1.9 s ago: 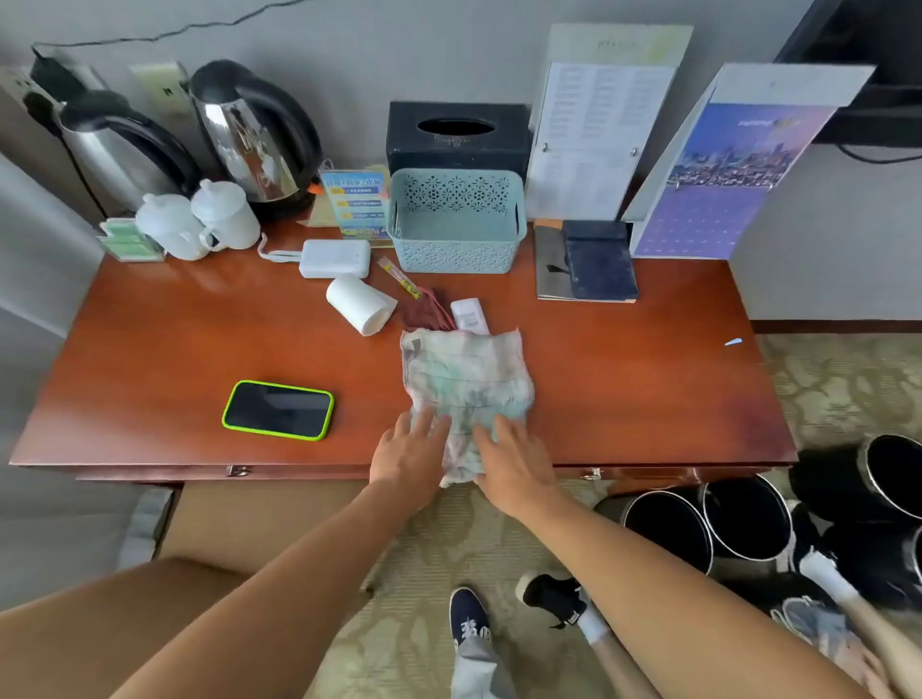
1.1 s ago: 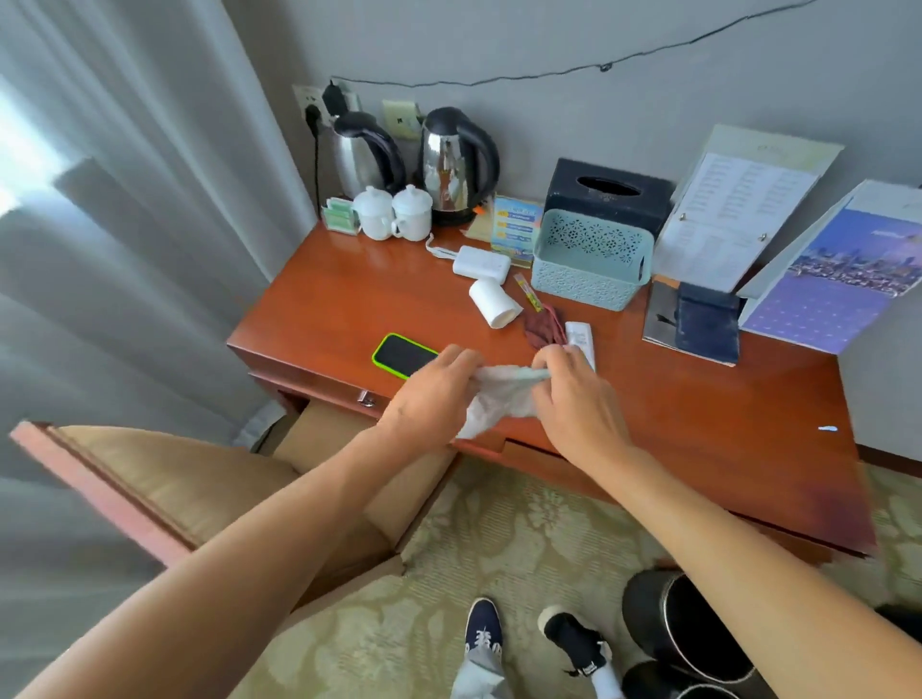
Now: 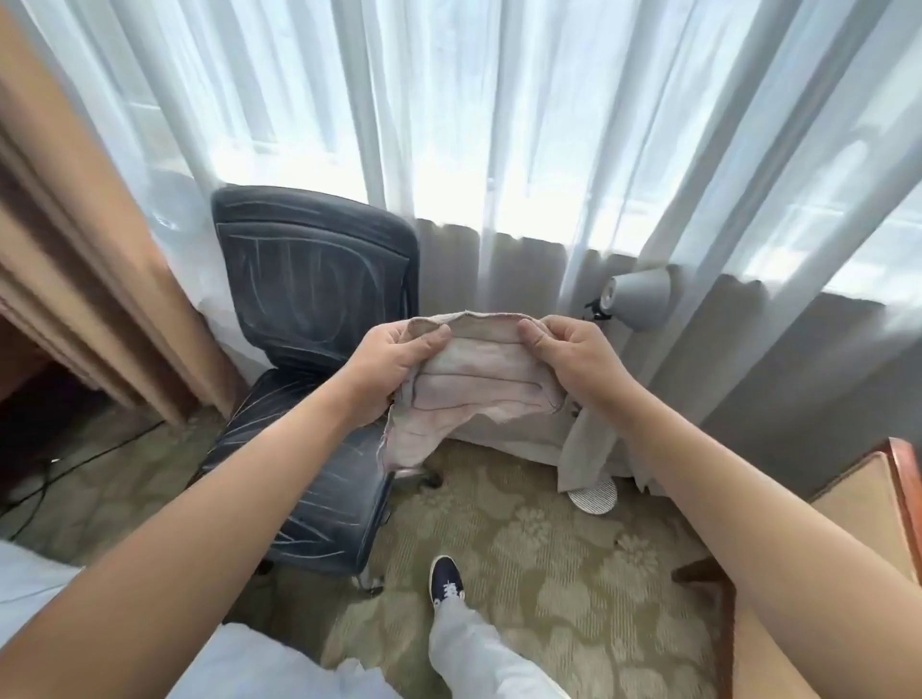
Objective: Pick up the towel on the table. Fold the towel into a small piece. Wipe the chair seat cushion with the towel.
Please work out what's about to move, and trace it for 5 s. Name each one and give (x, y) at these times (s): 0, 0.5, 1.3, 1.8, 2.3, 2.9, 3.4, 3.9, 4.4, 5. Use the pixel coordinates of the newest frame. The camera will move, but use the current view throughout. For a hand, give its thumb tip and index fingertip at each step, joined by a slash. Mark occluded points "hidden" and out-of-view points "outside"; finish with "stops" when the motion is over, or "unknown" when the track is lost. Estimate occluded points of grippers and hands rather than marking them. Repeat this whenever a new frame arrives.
small stained white towel: (473, 378) (337, 346) (286, 350) (260, 395) (219, 496) (181, 560) (220, 573) (280, 566) (362, 513) (302, 559)
black leather swivel chair: (310, 404) (310, 404) (310, 404) (310, 404) (310, 404) (310, 404) (310, 404) (310, 404) (322, 410) (329, 417)
left hand: (449, 337)/(458, 337) (294, 303)/(308, 327) (253, 321)/(262, 329) (243, 377)/(246, 371) (212, 536)/(230, 510) (178, 532)/(199, 526) (208, 578)/(225, 541) (247, 540)/(257, 531) (282, 562)/(302, 537) (265, 552)/(294, 528)
right hand: (520, 325)/(533, 356) (360, 318)/(365, 322) (318, 321)/(314, 330) (296, 381)/(295, 395) (222, 489)/(222, 484) (181, 544)/(205, 528) (222, 594)/(237, 541) (281, 557)/(294, 544) (356, 527)/(365, 511) (295, 569)/(303, 560)

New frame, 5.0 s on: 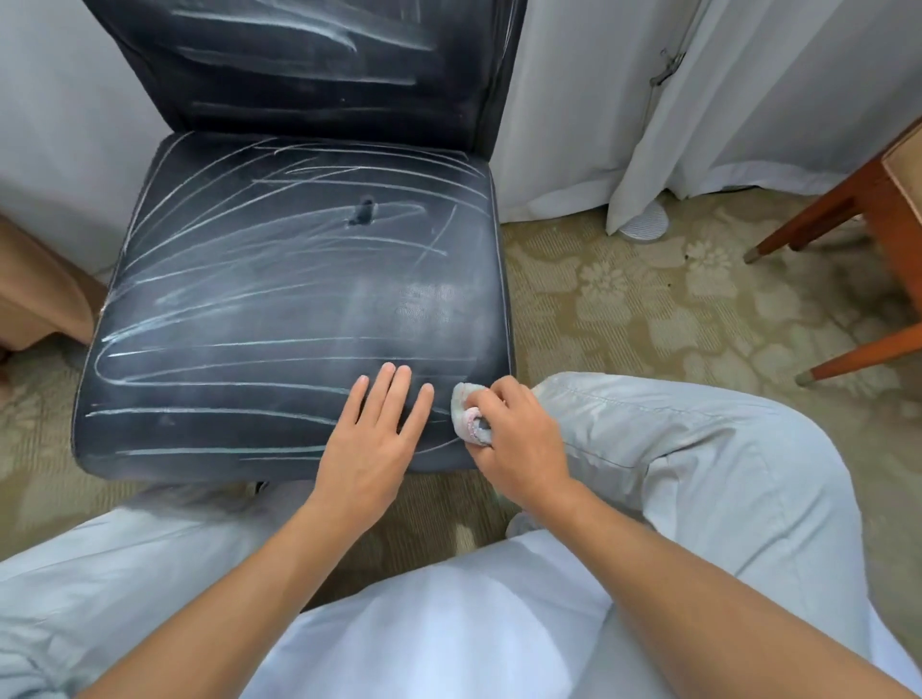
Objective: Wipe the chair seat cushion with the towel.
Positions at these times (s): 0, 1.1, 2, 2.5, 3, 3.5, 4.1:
small stained white towel: (471, 414) (507, 374) (501, 396) (357, 467) (449, 435) (283, 496) (175, 517)
left hand: (381, 449)/(415, 383) (447, 433)/(443, 350) (300, 460)/(235, 358) (274, 500)/(170, 386) (251, 510)/(155, 393) (172, 489)/(130, 396) (134, 518)/(165, 420)
right hand: (469, 434)/(476, 413) (507, 403)/(506, 359) (496, 407)/(505, 382) (345, 487)/(356, 444) (452, 431)/(468, 403) (299, 524)/(283, 465) (199, 542)/(188, 501)

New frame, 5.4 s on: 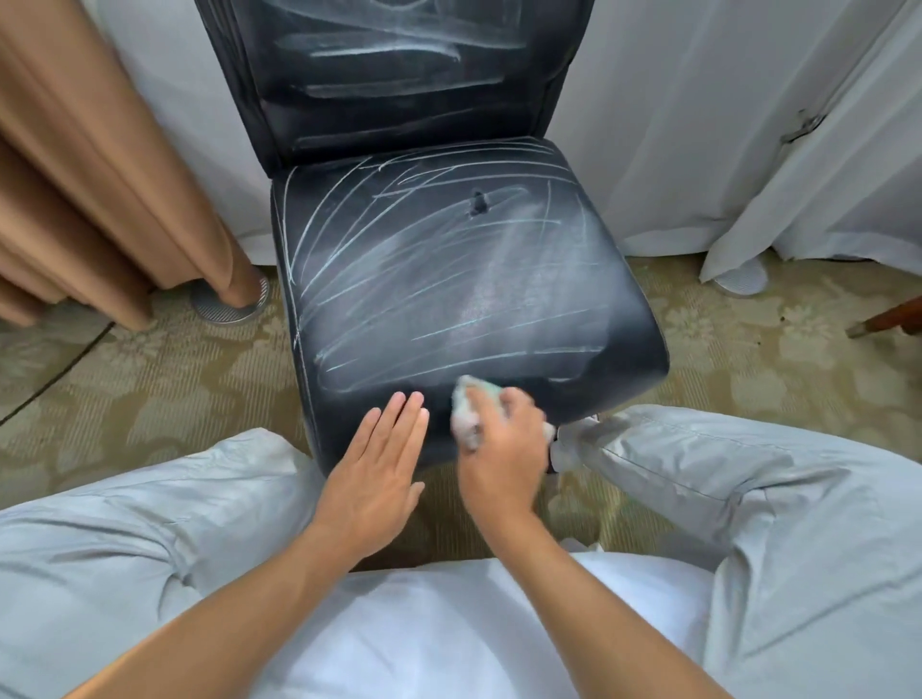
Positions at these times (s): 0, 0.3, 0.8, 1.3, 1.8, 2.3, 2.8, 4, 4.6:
small stained white towel: (470, 411) (559, 390) (424, 408) (578, 352) (634, 347) (439, 400) (349, 407) (328, 348) (461, 355)
black leather swivel chair: (439, 216) (435, 215) (437, 219) (432, 215) (434, 218) (438, 216) (428, 220) (406, 203) (424, 205)
left hand: (419, 480)/(415, 408) (410, 465)/(417, 406) (392, 461)/(403, 394) (409, 462)/(420, 398) (407, 459)/(417, 398) (397, 473)/(412, 403) (331, 468)/(346, 413) (341, 463)/(332, 423) (383, 446)/(359, 377)
right hand: (467, 433)/(473, 393) (572, 401)/(571, 364) (424, 421)/(424, 382) (579, 359)/(573, 364) (654, 330)/(655, 331) (440, 414)/(443, 383) (356, 426)/(356, 400) (330, 330)/(333, 332) (484, 363)/(471, 349)

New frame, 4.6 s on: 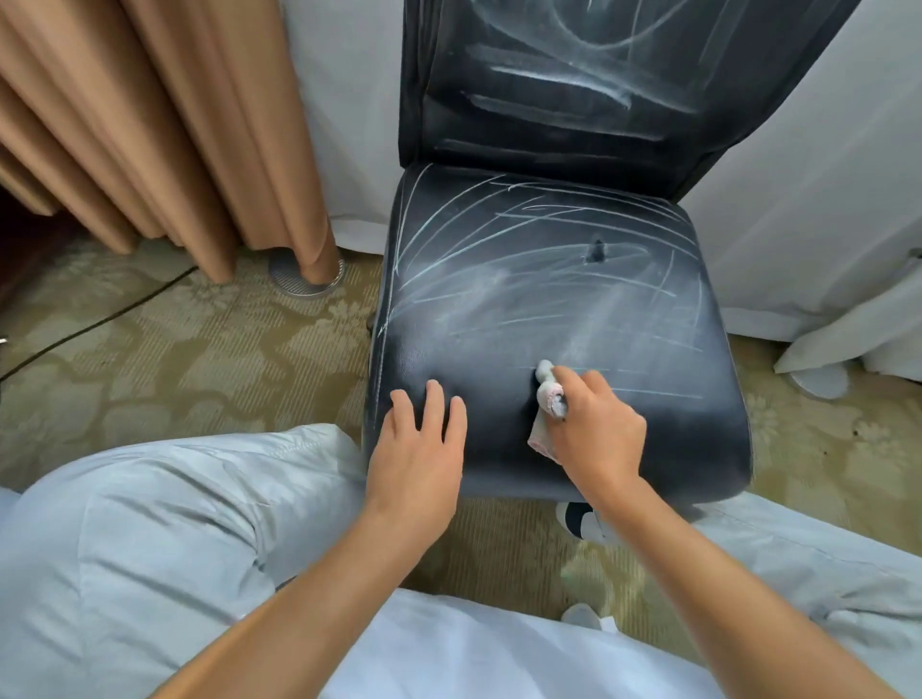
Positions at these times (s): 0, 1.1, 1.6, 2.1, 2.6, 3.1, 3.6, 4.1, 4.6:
small stained white towel: (547, 402) (613, 400) (573, 408) (667, 402) (705, 358) (688, 333) (679, 356) (675, 481) (728, 496)
black leather swivel chair: (555, 245) (557, 250) (566, 254) (567, 246) (564, 249) (564, 249) (568, 243) (584, 245) (656, 266)
left hand: (449, 475)/(442, 398) (479, 485)/(470, 401) (500, 478)/(506, 398) (578, 437)/(589, 380) (579, 434)/(589, 380) (580, 434)/(591, 380) (582, 436)/(588, 380) (555, 436)/(543, 385) (695, 452)/(704, 402)
right hand: (569, 416)/(560, 399) (624, 417)/(628, 397) (588, 423)/(585, 403) (648, 399)/(669, 385) (709, 359)/(705, 346) (702, 339)/(697, 325) (683, 365)/(685, 348) (679, 466)/(684, 449) (754, 489)/(754, 484)

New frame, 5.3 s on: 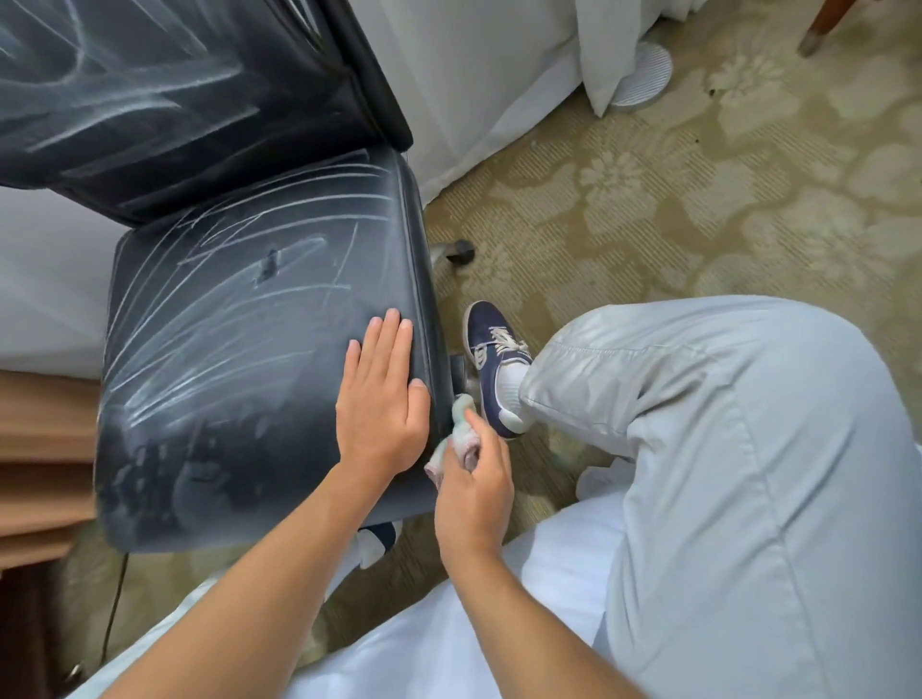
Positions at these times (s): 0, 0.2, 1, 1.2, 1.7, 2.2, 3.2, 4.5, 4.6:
small stained white towel: (457, 440) (452, 422) (439, 475) (446, 384) (447, 375) (426, 235) (380, 153) (415, 245) (416, 241)
black leather swivel chair: (252, 259) (249, 256) (246, 265) (240, 267) (238, 256) (240, 260) (227, 263) (223, 278) (222, 278)
left hand: (411, 377)/(402, 321) (405, 392)/(397, 334) (397, 411)/(393, 355) (399, 407)/(393, 353) (406, 397)/(401, 344) (404, 401)/(399, 348) (419, 373)/(407, 321) (426, 384)/(405, 325) (427, 384)/(405, 324)
right hand: (457, 443)/(460, 404) (445, 416)/(444, 397) (433, 466)/(438, 450) (435, 371)/(435, 375) (431, 360)/(436, 359) (409, 224)/(412, 249) (369, 143)/(378, 165) (418, 256)/(394, 233) (410, 248)/(394, 233)

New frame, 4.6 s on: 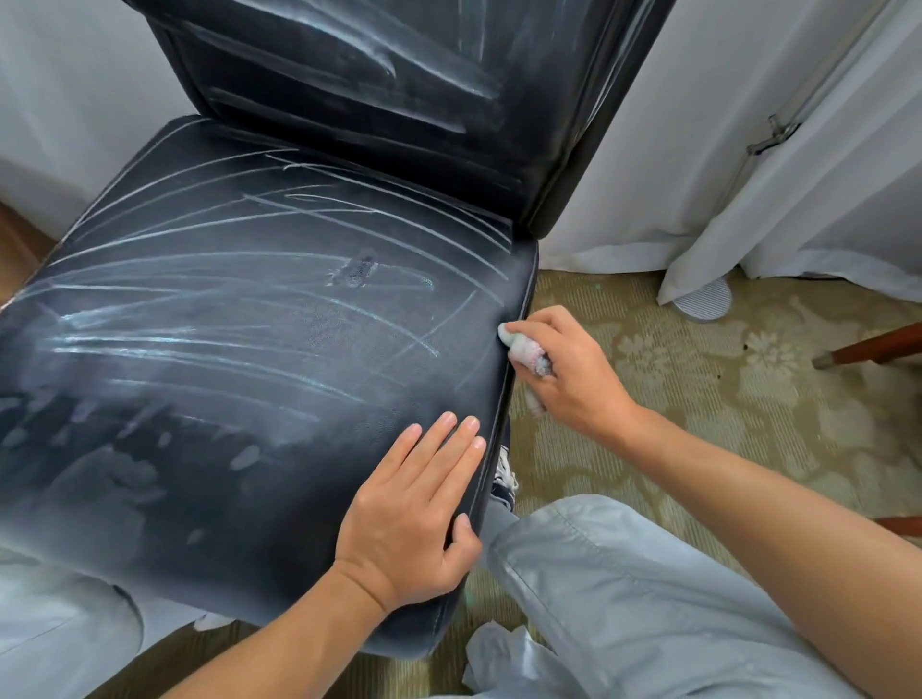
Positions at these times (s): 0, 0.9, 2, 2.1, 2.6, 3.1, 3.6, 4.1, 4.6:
small stained white towel: (526, 356) (501, 372) (492, 351) (469, 354) (454, 392) (190, 427) (333, 366) (381, 349) (136, 383)
black leather swivel chair: (314, 262) (320, 262) (296, 269) (293, 271) (263, 269) (222, 270) (208, 266) (182, 265) (177, 266)
left hand: (456, 513)/(472, 436) (475, 499)/(482, 420) (297, 636)/(314, 530) (309, 625)/(321, 524) (194, 581)/(224, 498) (137, 597)/(158, 566) (83, 606)/(134, 499) (95, 640)/(159, 520) (94, 668)/(168, 545)
right hand: (516, 358)/(508, 331) (496, 363)/(489, 354) (471, 352)/(508, 339) (442, 352)/(485, 359) (443, 412)/(468, 389) (169, 462)/(214, 437) (318, 378)/(349, 376) (374, 353)/(394, 358) (137, 395)/(174, 385)

